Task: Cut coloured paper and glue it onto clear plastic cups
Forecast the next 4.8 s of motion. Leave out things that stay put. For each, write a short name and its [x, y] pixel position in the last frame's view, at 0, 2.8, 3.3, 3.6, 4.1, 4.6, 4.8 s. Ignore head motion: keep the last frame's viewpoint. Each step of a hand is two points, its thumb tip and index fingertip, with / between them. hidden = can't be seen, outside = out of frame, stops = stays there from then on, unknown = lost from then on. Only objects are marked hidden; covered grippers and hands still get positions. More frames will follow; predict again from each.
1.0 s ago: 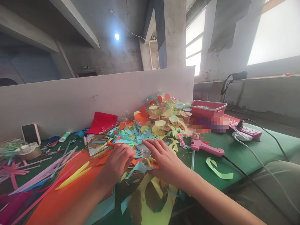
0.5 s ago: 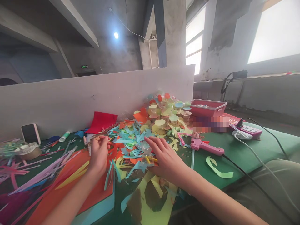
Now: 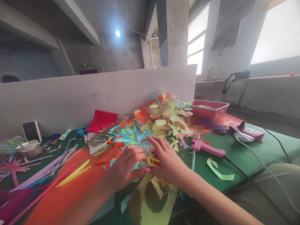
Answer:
left hand: [145, 170]/[145, 160] [88, 200]/[86, 190] outside/[95, 205] outside/[97, 204] [99, 202]/[100, 192] [93, 184]/[103, 185] [95, 181]/[102, 186]

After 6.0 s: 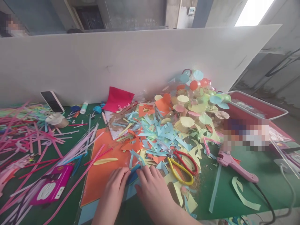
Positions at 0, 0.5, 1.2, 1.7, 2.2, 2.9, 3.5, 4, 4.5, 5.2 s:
yellow paper sheet: hidden hidden hidden [136, 177] [136, 177] [137, 177] [135, 177] [139, 178] [130, 201] outside
pack of coloured paper with orange top sheet: [111, 169] [110, 169] [111, 168] [112, 168] [113, 167] [112, 169] [109, 171] [110, 173] [114, 177] [113, 208]
left hand: [128, 172]/[129, 174] [127, 170]/[128, 169] [131, 169]/[128, 175] [133, 170]/[130, 179] [135, 172]/[131, 181] [134, 173]/[130, 181] [133, 172]/[131, 180] [134, 178]/[136, 180] [133, 177]/[136, 179] [132, 198]/[135, 193]
right hand: [138, 182]/[137, 178] [137, 176]/[135, 159] [143, 181]/[138, 169] [145, 182]/[141, 171] [143, 182]/[141, 177] [143, 182]/[141, 179] [144, 171]/[143, 180] [148, 174]/[145, 182] [154, 197]/[154, 205] outside

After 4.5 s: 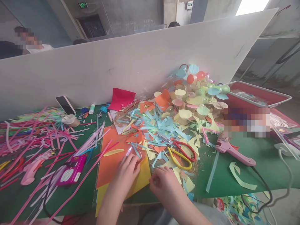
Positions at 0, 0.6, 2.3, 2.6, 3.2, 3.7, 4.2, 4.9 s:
yellow paper sheet: [134, 181] outside hidden [210, 208] [152, 166] [146, 169] [147, 163] [136, 164]
pack of coloured paper with orange top sheet: [118, 159] [119, 167] [110, 221] stops
left hand: [136, 164]/[139, 166] [135, 180]/[139, 177] unknown
right hand: [155, 180]/[155, 186] [172, 224]/outside unknown

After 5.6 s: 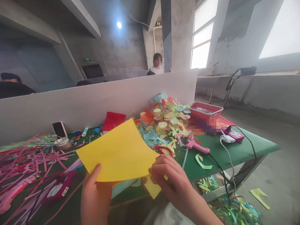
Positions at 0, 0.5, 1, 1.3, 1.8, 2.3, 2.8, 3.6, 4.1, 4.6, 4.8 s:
yellow paper sheet: [120, 154] [131, 162] [144, 157] [144, 156] [139, 154] [141, 154] [143, 153] [146, 150] stops
left hand: [102, 161]/[101, 152] [100, 161]/[104, 150] [140, 161]/[130, 146] [142, 156]/[136, 149] [140, 155]/[131, 148] [141, 155]/[133, 147] [142, 155]/[135, 149] [135, 155]/[133, 151] [134, 157]/[134, 155] [133, 161]/[133, 163] [134, 162]/[133, 163]
right hand: [154, 173]/[150, 177] [156, 156]/[153, 158] [166, 149]/[165, 140] [166, 147]/[169, 136] [159, 152]/[157, 156] [161, 150]/[156, 153] [162, 150]/[158, 150] [165, 148]/[163, 152] [167, 147]/[167, 151] stops

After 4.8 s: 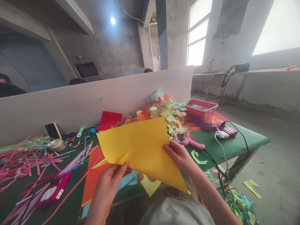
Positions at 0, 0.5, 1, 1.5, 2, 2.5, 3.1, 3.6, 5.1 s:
yellow paper sheet: [141, 148] [145, 149] [144, 150] [144, 149] [145, 149] [149, 148] [155, 131] [158, 132] [148, 132]
left hand: [129, 161]/[128, 162] [128, 161]/[130, 164] [124, 158]/[125, 159] [122, 158]/[122, 158] [126, 165]/[127, 169] [134, 164]/[134, 173] [149, 159]/[150, 162] [155, 159]/[157, 160] [138, 161]/[138, 168]
right hand: [164, 145]/[162, 150] [165, 146]/[167, 151] [165, 146]/[167, 152] [166, 145]/[167, 151] [168, 142]/[171, 150] [173, 143]/[173, 134] [144, 162]/[143, 162] [151, 154]/[150, 166] [190, 131]/[180, 133]

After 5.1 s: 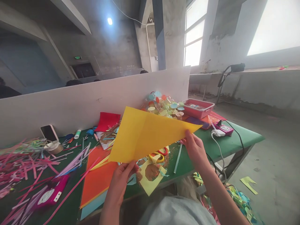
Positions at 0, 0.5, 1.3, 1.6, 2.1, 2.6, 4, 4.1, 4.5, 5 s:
yellow paper sheet: [145, 133] [132, 133] [103, 151] [104, 155] [103, 155] [102, 156] [116, 142] [119, 142] [120, 151] [105, 149]
left hand: [136, 161]/[136, 168] [125, 162]/[124, 168] [112, 156]/[107, 150] [112, 156]/[105, 151] [112, 156]/[104, 151] [112, 156]/[104, 152] [126, 155]/[130, 154] [113, 155]/[118, 153] [95, 164]/[98, 159] [80, 171]/[82, 167]
right hand: [186, 130]/[178, 133] [184, 130]/[177, 134] [145, 157]/[146, 161] [147, 156]/[148, 164] [147, 157]/[149, 165] [146, 157]/[150, 168] [149, 155]/[152, 165] [150, 153]/[153, 163] [147, 160]/[150, 168] [147, 160]/[151, 167]

